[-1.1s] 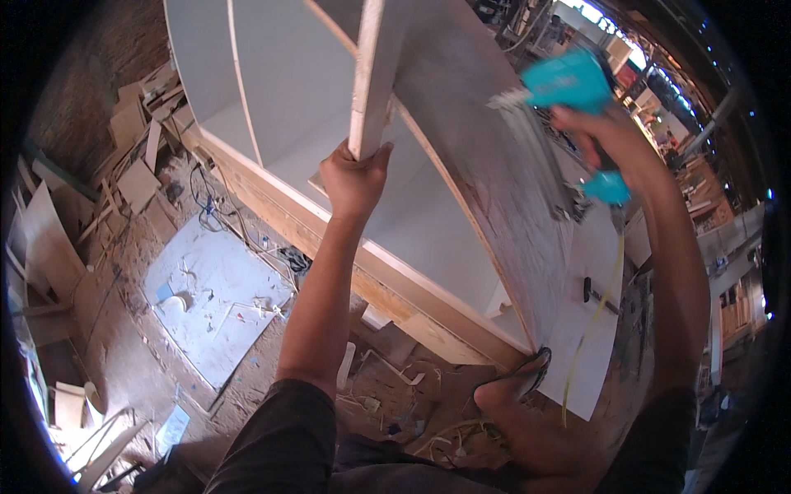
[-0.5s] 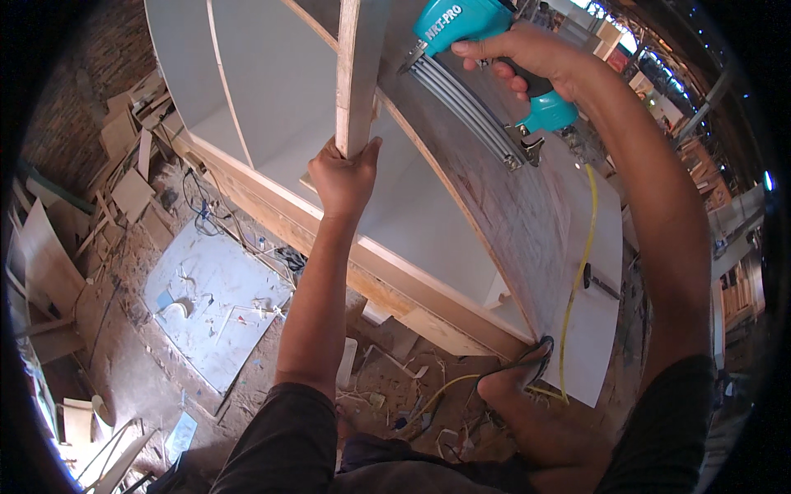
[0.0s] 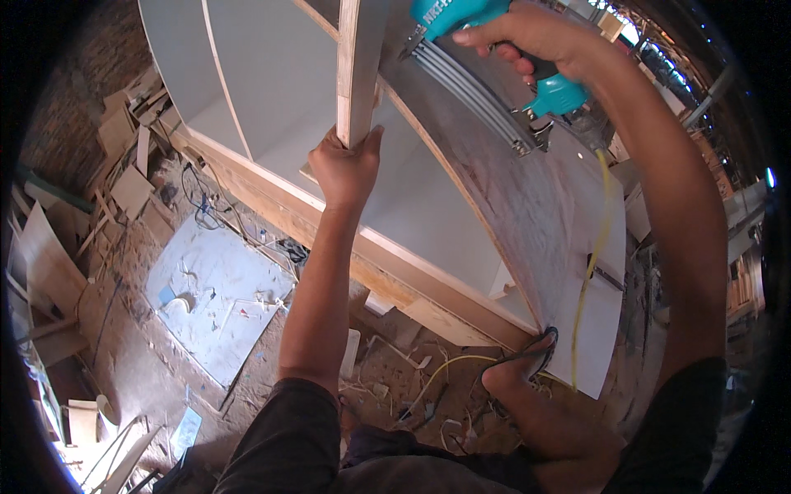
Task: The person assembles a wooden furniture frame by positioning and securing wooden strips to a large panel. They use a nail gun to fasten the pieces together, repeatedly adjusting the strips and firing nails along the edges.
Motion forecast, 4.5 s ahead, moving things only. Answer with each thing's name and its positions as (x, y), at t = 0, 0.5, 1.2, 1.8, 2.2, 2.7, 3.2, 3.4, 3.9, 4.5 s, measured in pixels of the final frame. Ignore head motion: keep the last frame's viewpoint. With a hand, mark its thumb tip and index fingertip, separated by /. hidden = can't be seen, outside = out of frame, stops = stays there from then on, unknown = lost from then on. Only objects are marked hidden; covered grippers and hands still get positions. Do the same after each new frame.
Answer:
long plywood strip: (358, 74) (350, 64) (335, 410) (387, 426) (338, 404) (254, 245) (340, 153) (335, 157) (332, 108) (330, 59)
teal pneumatic nail gun: (484, 52) (554, 117) hidden hidden hidden (659, 353) (542, 65) (511, 53) (551, 88) (573, 130)
left hand: (374, 129)/(358, 132) (360, 131)/(348, 132) (310, 396)/(314, 397) (366, 414)/(370, 417) (335, 399)/(335, 397) (268, 254)/(268, 229) (391, 147)/(349, 133) (355, 157)/(326, 121) (355, 122)/(332, 113) (354, 63)/(329, 44)
right hand: (453, 40)/(479, 53) (540, 128)/(566, 138) (571, 400)/(581, 393) (515, 369)/(524, 366) (509, 373)/(517, 370) (649, 355)/(657, 350) (533, 67)/(559, 85) (495, 51)/(524, 68) (540, 81)/(559, 96) (554, 91)/(567, 106)

